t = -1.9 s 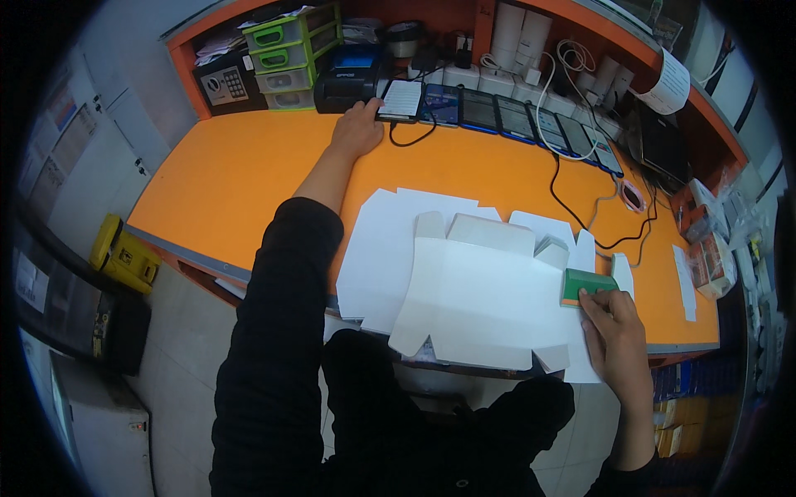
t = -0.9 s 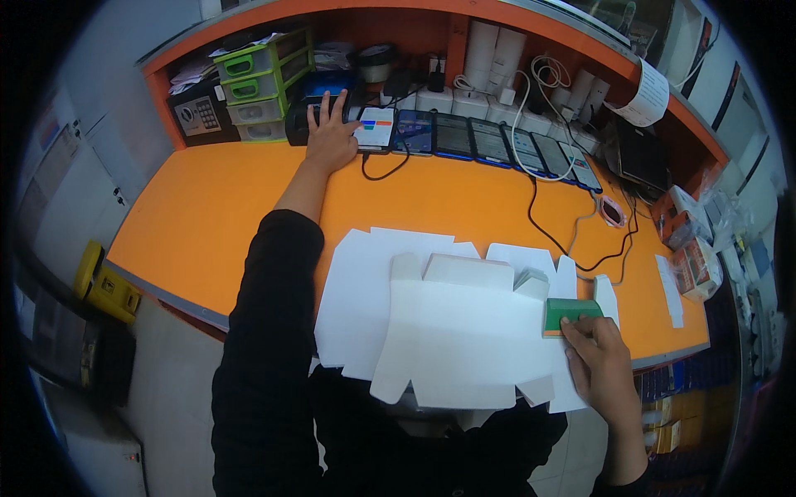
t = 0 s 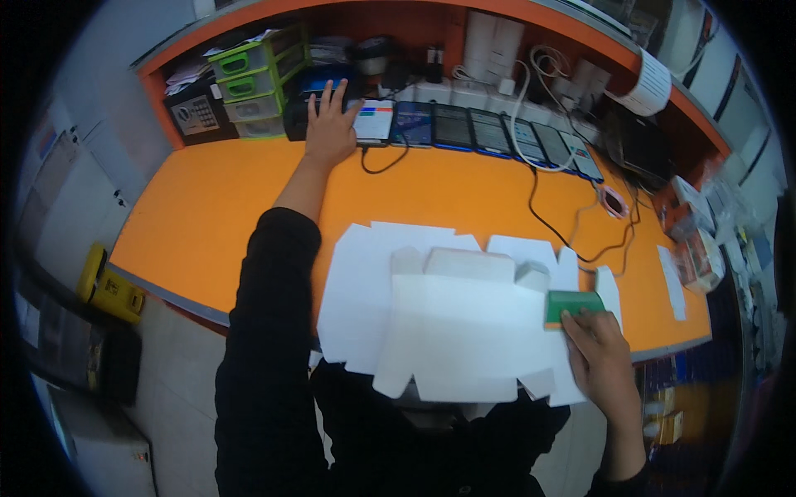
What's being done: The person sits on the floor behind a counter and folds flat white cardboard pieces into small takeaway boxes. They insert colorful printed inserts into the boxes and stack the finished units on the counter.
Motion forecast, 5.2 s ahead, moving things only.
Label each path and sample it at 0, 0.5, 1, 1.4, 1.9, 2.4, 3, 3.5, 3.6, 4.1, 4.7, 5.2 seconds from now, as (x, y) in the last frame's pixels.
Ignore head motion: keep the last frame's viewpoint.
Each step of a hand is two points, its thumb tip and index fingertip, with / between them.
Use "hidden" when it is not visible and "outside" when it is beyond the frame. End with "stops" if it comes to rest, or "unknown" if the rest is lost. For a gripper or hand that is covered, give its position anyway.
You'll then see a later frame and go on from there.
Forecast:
stack of flat white box blanks: (473, 328) (493, 320) (496, 324) (535, 322) (509, 344) (505, 315) stops
printed cardboard takeaway box: (473, 324) (491, 314) (494, 318) (534, 312) (513, 314) (580, 296) (462, 447) (483, 388) (484, 383) (495, 395) (463, 470) (462, 470)
left hand: (345, 128)/(358, 107) (544, 329)/(565, 299) (548, 338)/(561, 297) (504, 360)/(529, 340) (533, 388)/(538, 338) (601, 279)/(581, 242) (272, 361)/(285, 338) (270, 322)/(279, 291) (266, 324)/(279, 293) outside unknown
right hand: (574, 344)/(566, 317) (594, 326)/(579, 302) (614, 318)/(607, 288) (627, 370)/(627, 359) (600, 380)/(599, 370) (541, 367)/(549, 345) (504, 443)/(501, 424) (513, 383)/(517, 374) (513, 381)/(517, 373) (535, 389)/(537, 380) (494, 455)/(492, 446) (492, 456)/(491, 446)

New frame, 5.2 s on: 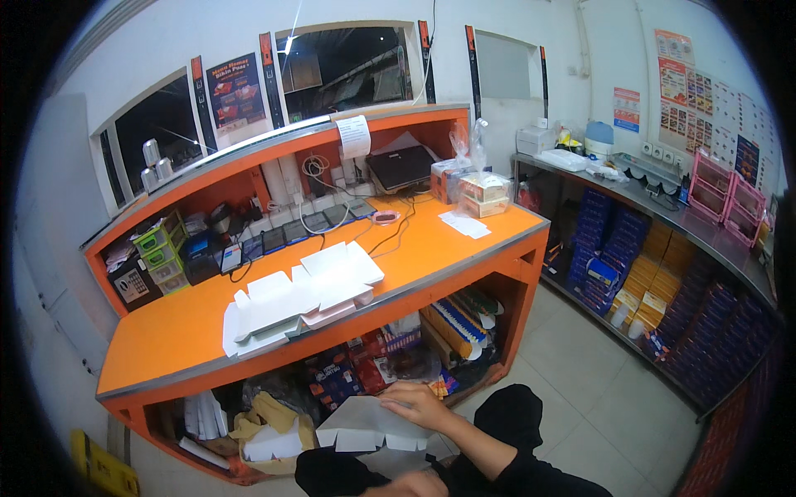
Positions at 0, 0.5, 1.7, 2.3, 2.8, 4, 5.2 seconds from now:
printed cardboard takeaway box: (373, 429) (365, 410) (377, 422) (373, 413) (361, 418) (364, 432) (345, 438)
left hand: outside/(450, 492) (421, 488)/(442, 476) (388, 413)/(384, 406) (416, 430)/(394, 391) (391, 414)/(384, 400) (410, 446)/(389, 410) (388, 422)/(374, 410)
right hand: (386, 405)/(380, 399) (390, 390)/(385, 380) (393, 408)/(392, 402) (409, 394)/(403, 368) (398, 408)/(396, 403) (409, 425)/(392, 389) (393, 417)/(388, 407)

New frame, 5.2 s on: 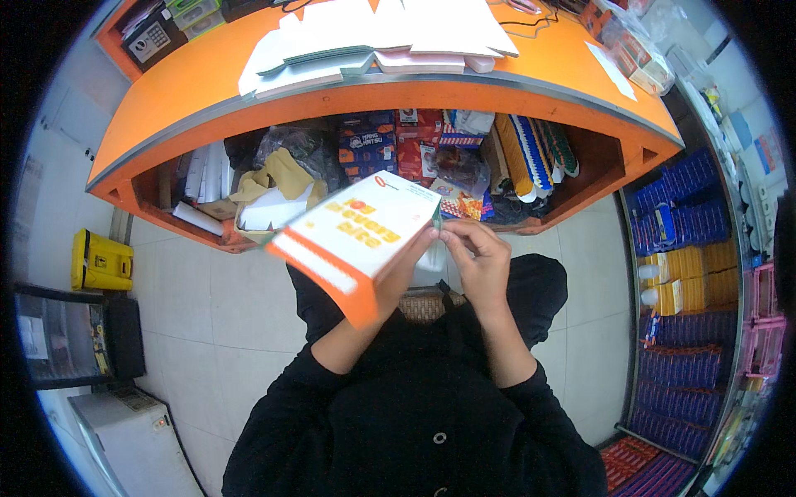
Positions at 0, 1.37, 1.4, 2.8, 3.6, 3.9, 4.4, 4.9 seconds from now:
printed cardboard takeaway box: (367, 242) (382, 245) (379, 246) (434, 239) (396, 234) (395, 234) (378, 229) (375, 224)
left hand: (429, 239)/(418, 215) (425, 244)/(420, 222) (424, 244)/(419, 222) (411, 227)/(414, 223) (423, 237)/(418, 234) (422, 240)/(418, 236) (426, 236)/(428, 221) (425, 232)/(426, 222)
right hand: (441, 237)/(442, 222) (440, 233)/(443, 228) (440, 234)/(442, 229) (446, 230)/(448, 219) (443, 229)/(443, 224) (447, 226)/(444, 221) stops

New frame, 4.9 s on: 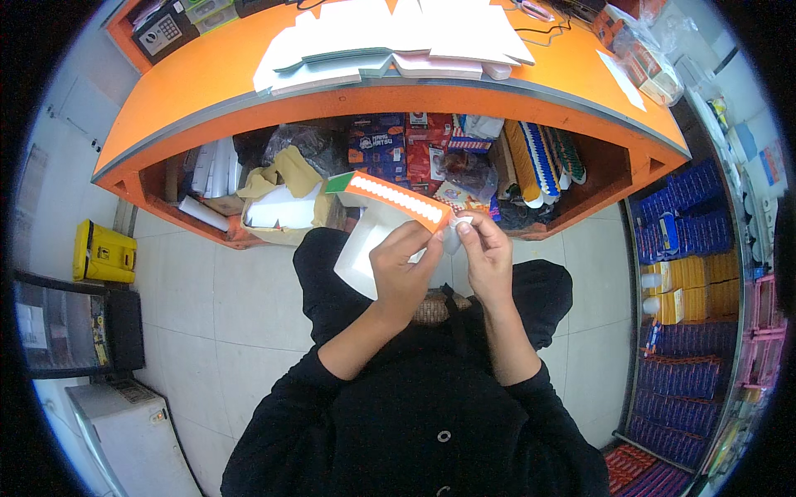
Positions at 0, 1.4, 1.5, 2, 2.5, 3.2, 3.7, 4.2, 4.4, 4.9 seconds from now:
printed cardboard takeaway box: (388, 226) (452, 256) (453, 246) (442, 238) (428, 220) (413, 207) (398, 188) (376, 223) (363, 214) (402, 208)
left hand: (438, 235)/(439, 225) (449, 210)/(440, 205) (443, 209)/(430, 200) (436, 204)/(438, 202) (445, 224)/(447, 213) (424, 203)/(429, 197) (435, 275)/(427, 262) (432, 227)/(436, 215) (435, 232)/(441, 219) (396, 198)/(402, 189)
right hand: (458, 225)/(452, 221) (465, 209)/(469, 204) (470, 207)/(475, 201) (457, 218)/(460, 211) (458, 217)/(461, 208) (456, 227)/(450, 203) (454, 231)/(445, 222) (458, 228)/(459, 219) (456, 229)/(458, 220) (447, 241)/(466, 192)

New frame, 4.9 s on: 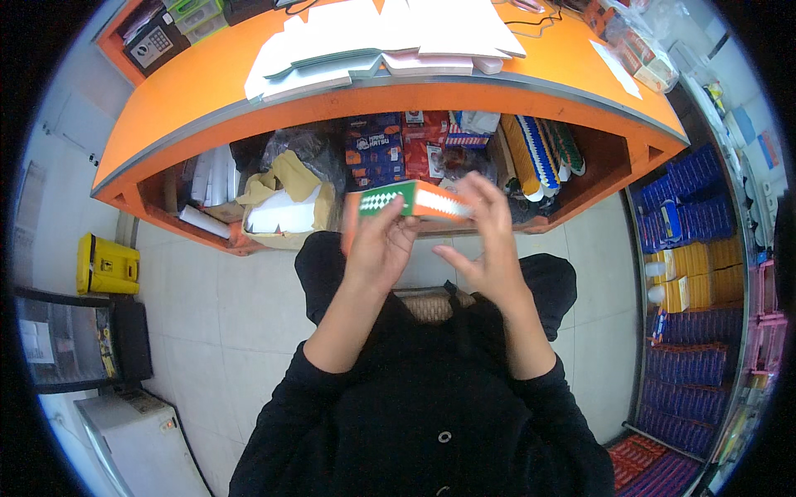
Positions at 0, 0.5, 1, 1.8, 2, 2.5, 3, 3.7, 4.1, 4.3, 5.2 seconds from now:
printed cardboard takeaway box: (398, 209) (425, 271) (437, 214) (633, 41) (582, 57) (580, 47) stops
printed cardboard takeaway box: (388, 26) (388, 26) (388, 26) (388, 26) (405, 24) outside (393, 179) (397, 212) (397, 201) (408, 179) (404, 232)
left hand: (393, 198)/(398, 189) (419, 192)/(421, 197) (332, 168)/(386, 146) (461, 59)/(453, 36) (461, 50)/(452, 48) outside (378, 186)/(392, 174) (436, 227)/(437, 215) (435, 221)/(430, 205) (428, 222)/(425, 189) (443, 241)/(446, 222)
right hand: (446, 239)/(463, 189) (480, 204)/(464, 180) (488, 202)/(478, 194) (626, 91)/(633, 69) (597, 92)/(595, 65) (447, 75)/(461, 41) (435, 225)/(417, 193) (450, 218)/(450, 209) (445, 229)/(443, 204) (440, 230)/(437, 187) (461, 233)/(462, 219)

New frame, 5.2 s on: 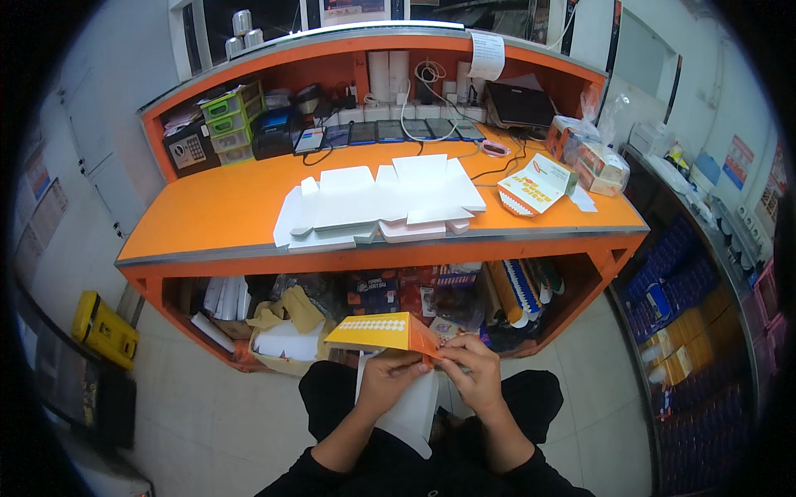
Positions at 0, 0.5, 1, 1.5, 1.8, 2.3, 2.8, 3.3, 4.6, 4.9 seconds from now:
printed cardboard takeaway box: (396, 363) (391, 362) (392, 388) (365, 352) (369, 388) (369, 391) (364, 396) (377, 365) (374, 400) (353, 389)
left hand: (427, 369)/(429, 354) (407, 356)/(403, 344) (430, 431)/(431, 371) (392, 358)/(381, 344) (413, 396)/(401, 369) (419, 415)/(407, 383) (421, 418)/(409, 382) (423, 407)/(421, 376) (404, 399)/(397, 383) (409, 379)/(403, 365)
right hand: (441, 362)/(441, 351) (431, 369)/(421, 358) (444, 386)/(441, 343) (429, 371)/(424, 354) (427, 370)/(428, 360) (431, 371)/(432, 366) (424, 377)/(424, 367) (423, 372)/(430, 346) (427, 381)/(425, 372) (415, 393)/(412, 373)

